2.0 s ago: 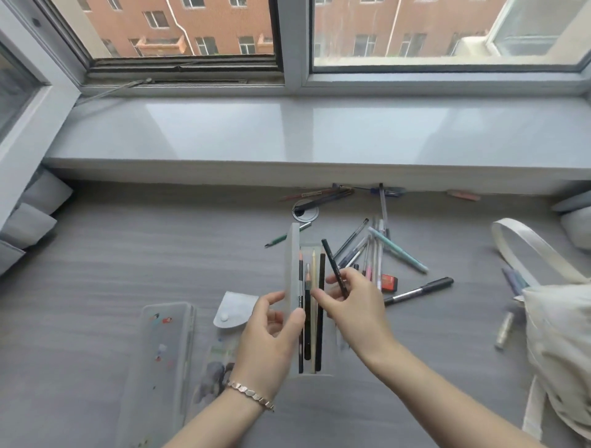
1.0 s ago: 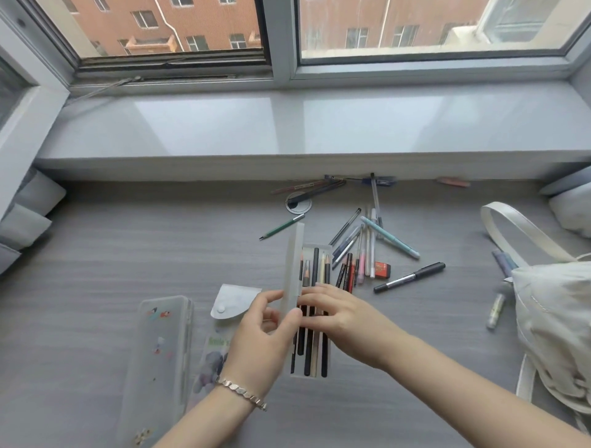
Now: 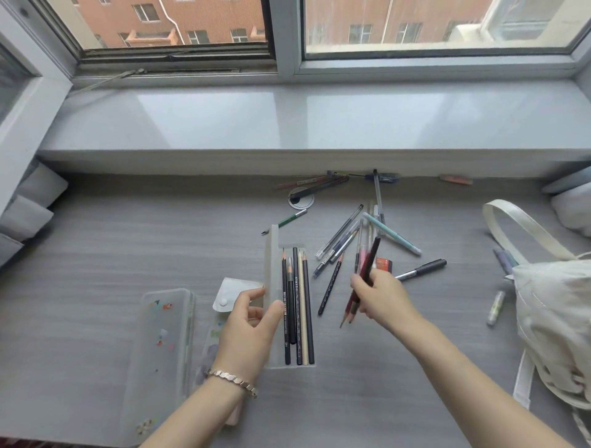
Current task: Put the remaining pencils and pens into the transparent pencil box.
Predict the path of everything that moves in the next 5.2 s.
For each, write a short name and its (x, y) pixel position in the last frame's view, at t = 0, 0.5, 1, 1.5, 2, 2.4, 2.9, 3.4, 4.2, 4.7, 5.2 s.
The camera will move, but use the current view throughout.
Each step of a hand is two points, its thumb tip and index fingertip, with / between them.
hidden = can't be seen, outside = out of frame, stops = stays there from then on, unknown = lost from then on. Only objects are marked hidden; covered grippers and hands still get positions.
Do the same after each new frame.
narrow translucent pencil box: (291, 302) (309, 312) (299, 311) (281, 300) (287, 278) (290, 277) (277, 261) (252, 250) (234, 242) (282, 243) (309, 276)
black pencil: (296, 291) (316, 298) (308, 285) (289, 291) (295, 276) hidden hidden hidden hidden hidden hidden
bunch of red and black pencils: (362, 280) (349, 271) (301, 300) (283, 298) (290, 279) (291, 271) (280, 256) (253, 255) (240, 246) (280, 245) (301, 277)
black sketch pencil: (330, 286) (330, 286) (330, 286) (328, 297) (318, 271) (307, 243) (287, 244) hidden hidden hidden hidden
silver pencil: (343, 247) (343, 247) (343, 247) (343, 247) (334, 231) (303, 237) (283, 234) (238, 221) (195, 204) (245, 230) hidden
green pencil with silver cap: (285, 222) (285, 222) (285, 222) (285, 222) (285, 222) (285, 222) (285, 222) (285, 222) (291, 237) (318, 257) (330, 284)
left hand: (279, 298)/(271, 287) (298, 306)/(291, 296) (291, 305)/(282, 292) (270, 293)/(262, 282) (279, 279)/(270, 271) (284, 277)/(274, 268) (279, 277)/(274, 267) (255, 257)/(251, 252) (247, 252)/(239, 246) (301, 292)/(277, 254) (297, 283)/(283, 264)
right hand: (354, 277)/(359, 293) (323, 279)/(320, 271) (306, 328)/(287, 315) (335, 277)/(344, 269) (344, 245)/(357, 234) (305, 267)/(305, 266) (294, 288)/(293, 273) (281, 256)/(279, 251) (286, 236)/(282, 219) (350, 275)/(331, 268) (352, 265)/(345, 254)

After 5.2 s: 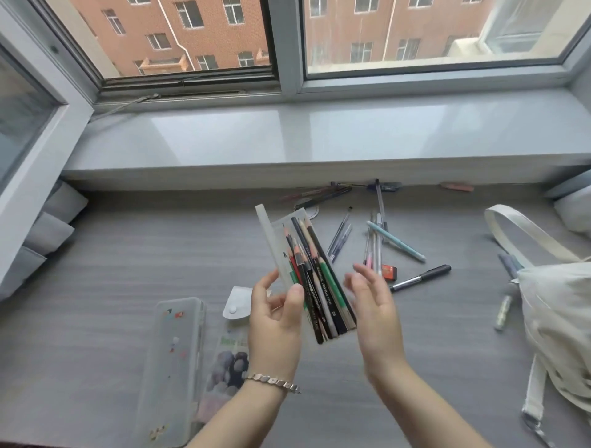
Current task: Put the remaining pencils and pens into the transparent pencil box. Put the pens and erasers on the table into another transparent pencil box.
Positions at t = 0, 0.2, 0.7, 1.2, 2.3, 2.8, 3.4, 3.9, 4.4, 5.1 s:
narrow translucent pencil box: (310, 274) (307, 282) (318, 286) (315, 289) (225, 280) (224, 289) stops
large clear pencil box with stickers: (172, 369) (172, 369) (172, 369) (172, 369) (172, 369) (166, 366) (284, 317) (357, 325) (349, 342) (337, 361)
bunch of red and black pencils: (304, 277) (306, 282) (312, 288) hidden hidden hidden hidden hidden hidden hidden
green pencil with silver cap: (333, 286) (335, 291) (339, 301) hidden hidden hidden hidden hidden hidden hidden
left hand: (302, 286)/(288, 268) (304, 289)/(293, 275) (317, 293)/(297, 272) (339, 358)/(302, 300) (233, 288)/(203, 270) (198, 367)/(155, 324) (265, 358)/(276, 266) (347, 318)/(317, 281) (336, 345)/(348, 328) (296, 285)/(269, 252)
right hand: (354, 270)/(348, 259) (308, 284)/(308, 254) (364, 263)/(347, 257) (313, 304)/(312, 319) (300, 323)/(289, 322) (314, 333)/(301, 331) (348, 257)/(316, 281) (341, 335)/(351, 288) (328, 354)/(348, 292) (364, 325)/(347, 318)

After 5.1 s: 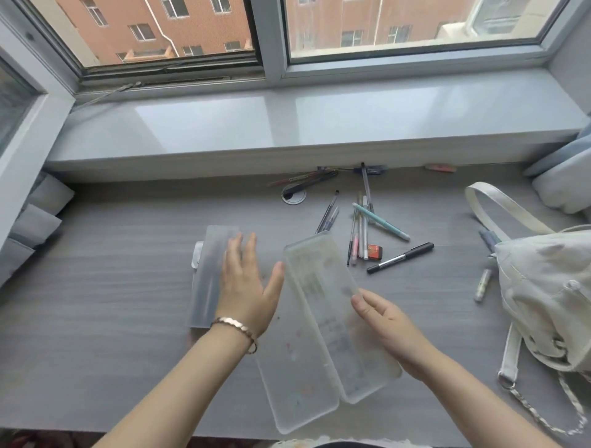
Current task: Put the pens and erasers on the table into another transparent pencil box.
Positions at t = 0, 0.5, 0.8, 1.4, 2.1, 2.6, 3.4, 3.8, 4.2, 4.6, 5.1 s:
large clear pencil box with stickers: (323, 333) (329, 310) (329, 285) (317, 282) (349, 315) (324, 283) (314, 286) (312, 286) (312, 272) (304, 244) (291, 236)
black marker pen: (400, 259) (394, 261) (414, 223) (393, 224) (356, 252) (342, 292) (322, 268) (327, 265) (333, 269) (339, 273) (327, 273)
light blue pen: (380, 222) (380, 222) (376, 217) (375, 257) (368, 286) (364, 303) (335, 266) (335, 259) (342, 269) (350, 281) (340, 280)
pair of white and beige pens: (363, 228) (363, 228) (363, 228) (363, 228) (363, 228) (363, 228) (320, 268) (309, 278) (320, 283) (330, 289) (320, 290)
frosted grey gel pen: (367, 188) (367, 188) (367, 188) (367, 188) (367, 188) (367, 188) (367, 188) (367, 188) (367, 188) (367, 188) (354, 215)
left hand: (282, 262)/(256, 234) (320, 233)/(304, 265) (323, 225)/(310, 253) (301, 222)/(284, 252) (311, 229)/(297, 263) (306, 218)/(286, 248) (284, 222)/(268, 253) (287, 217)/(271, 250) (299, 213)/(276, 243) (303, 203)/(286, 233) (283, 209)/(261, 233)
right hand: (349, 298)/(332, 293) (398, 250)/(421, 242) (407, 236)/(416, 230) (376, 244)/(379, 246) (354, 266)/(349, 244) (365, 218)/(367, 213) (326, 298)/(323, 277) (323, 282)/(318, 270) (312, 266)/(305, 253) (356, 194)/(341, 192) (372, 198)/(371, 205)

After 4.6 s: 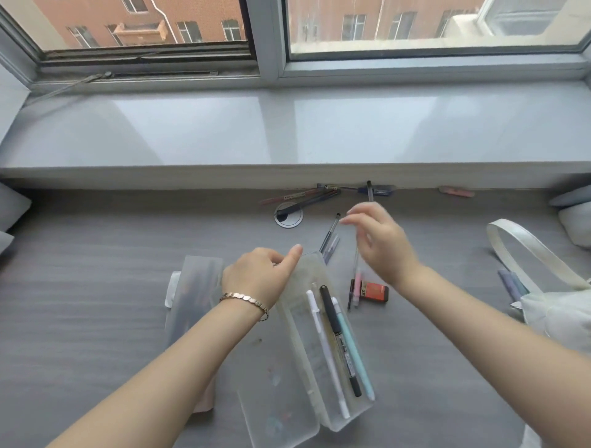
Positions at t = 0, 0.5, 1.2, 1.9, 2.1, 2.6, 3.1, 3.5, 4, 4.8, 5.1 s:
large clear pencil box with stickers: (300, 353) (287, 352) (269, 387) (277, 414) (287, 413) (296, 408) (288, 400) (287, 392) (278, 367) (299, 387) (303, 401)
black marker pen: (341, 340) (327, 339) (312, 376) (327, 385) (319, 352) (322, 339) (317, 337) (327, 369) (317, 346) (330, 330) (332, 333)
light blue pen: (354, 349) (341, 346) (327, 385) (346, 396) (342, 378) (331, 338) (338, 358) (344, 375) (332, 350) (349, 351) (356, 351)
pair of white and beige pens: (329, 354) (316, 353) (298, 396) (316, 415) (312, 396) (303, 354) (289, 340) (316, 391) (307, 364) (310, 339) (326, 343)
frosted grey gel pen: (371, 199) (358, 248) (311, 267) (339, 300) (314, 373) (286, 378) (273, 357) (298, 405) (291, 376) (297, 364) (320, 399)
clear pen with black ink: (330, 234) (330, 234) (334, 241) (334, 345) (316, 402) (298, 360) (304, 377) (308, 390) (301, 365) (317, 375) (324, 379)
dark blue pen: (331, 251) (331, 251) (331, 251) (331, 251) (331, 251) (331, 251) (331, 251) (331, 251) (320, 268) (326, 374) (339, 369)
left hand: (299, 241)/(277, 280) (275, 246)/(246, 279) (253, 274)/(235, 312) (260, 283)/(231, 329) (264, 281)/(240, 332) (260, 275)/(238, 325) (258, 268)/(230, 313) (261, 269)/(231, 310) (253, 257)/(224, 295) (273, 258)/(243, 303) (276, 259)/(241, 309)
right hand: (362, 228)/(345, 223) (379, 229)/(378, 237) (341, 256)/(322, 255) (309, 334)/(333, 329) (291, 393)/(314, 379) (306, 398)/(304, 392) outside/(282, 351) (327, 293)/(323, 279) (347, 282)/(337, 275) (337, 380)/(316, 339) (340, 375)/(342, 318)

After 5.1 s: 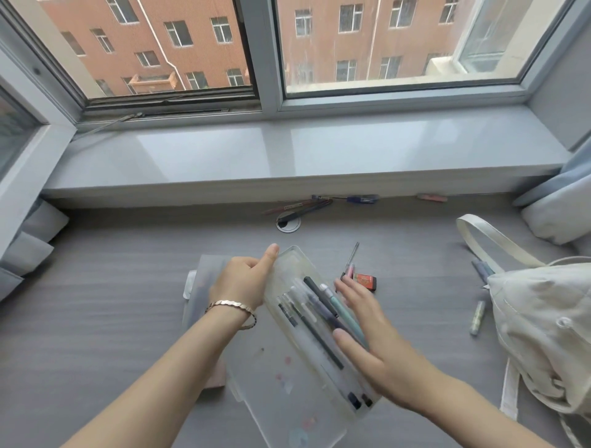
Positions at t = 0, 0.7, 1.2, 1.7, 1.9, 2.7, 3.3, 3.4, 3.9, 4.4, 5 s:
large clear pencil box with stickers: (300, 349) (322, 306) (283, 302) (277, 306) (283, 305) (295, 308) (333, 296) (336, 298) (335, 316) (319, 330) (325, 351)
black marker pen: (323, 300) (361, 294) (317, 285) (310, 290) (314, 291) (332, 293) hidden hidden hidden hidden hidden
light blue pen: (344, 314) (376, 317) (330, 304) (323, 307) (332, 316) (346, 311) hidden hidden hidden hidden hidden
pair of white and beige pens: (318, 307) (349, 313) (305, 304) (300, 308) (306, 306) (321, 311) hidden hidden hidden hidden hidden
frosted grey gel pen: (314, 346) (332, 315) (289, 307) (285, 311) (290, 311) (305, 315) hidden hidden hidden hidden hidden
clear pen with black ink: (319, 340) (340, 312) (297, 303) (292, 308) (298, 306) (313, 311) hidden hidden hidden hidden hidden
dark blue pen: (328, 319) (362, 313) (315, 301) (309, 303) (316, 307) (332, 311) hidden hidden hidden hidden hidden
thin pen refill with black tip: (350, 262) (346, 265) (344, 266) (339, 241) (293, 244) (319, 298) hidden hidden hidden hidden hidden
left hand: (277, 244)/(250, 281) (247, 271)/(252, 295) (212, 296)/(257, 320) (209, 298)/(250, 325) (214, 298)/(256, 325) (216, 302)/(263, 327) (356, 368)/(330, 291) (354, 364)/(322, 290) (315, 320)/(299, 302) (309, 373)/(314, 348) (320, 339)/(328, 324)
right hand: (329, 324)/(328, 279) (363, 282)/(342, 287) (340, 246)/(333, 266) (339, 229)/(339, 226) (307, 262)/(303, 261) (341, 279)/(340, 273) (346, 309)/(326, 293) (357, 307)/(323, 295) (341, 324)/(341, 301) (358, 319)/(349, 292) (317, 339)/(321, 325)

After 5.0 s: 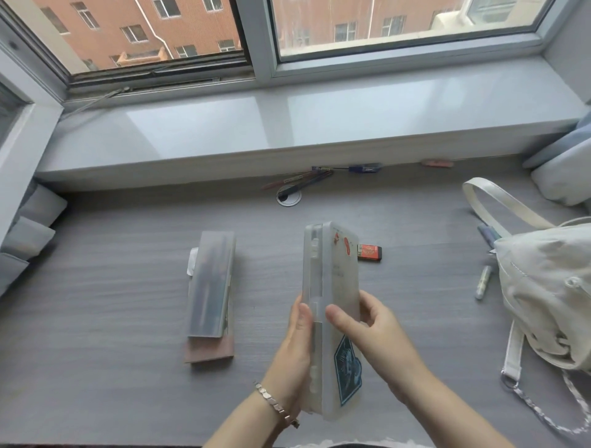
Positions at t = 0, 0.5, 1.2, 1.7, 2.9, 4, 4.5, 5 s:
large clear pencil box with stickers: (330, 319) (322, 337) (328, 336) (338, 326) (331, 341) (359, 339) (318, 327) (313, 329)
light blue pen: hidden hidden hidden hidden hidden (350, 314) (306, 300) (305, 304)
orange and black eraser: (369, 252) (369, 252) (369, 252) (369, 252) (293, 330) (323, 317) (280, 310) (279, 314)
small pink tube: (355, 249) (355, 249) (355, 249) (355, 249) (355, 249) (355, 249) (351, 245) (376, 259)
small whitish eraser stick: (483, 282) (483, 282) (483, 282) (483, 282) (483, 282) (477, 260) hidden hidden
left hand: (324, 307)/(332, 294) (317, 288)/(309, 287) (289, 289)/(308, 291) (295, 301)/(290, 289) (285, 286)/(302, 301) (314, 284)/(326, 295) (268, 279)/(282, 285) (261, 282)/(275, 285)
right hand: (321, 308)/(325, 294) (315, 330)/(314, 280) (371, 303)/(360, 265) (382, 270)/(368, 251) (309, 323)/(293, 330) (464, 281)/(460, 270) (352, 247)/(365, 253) (373, 268)/(378, 262)

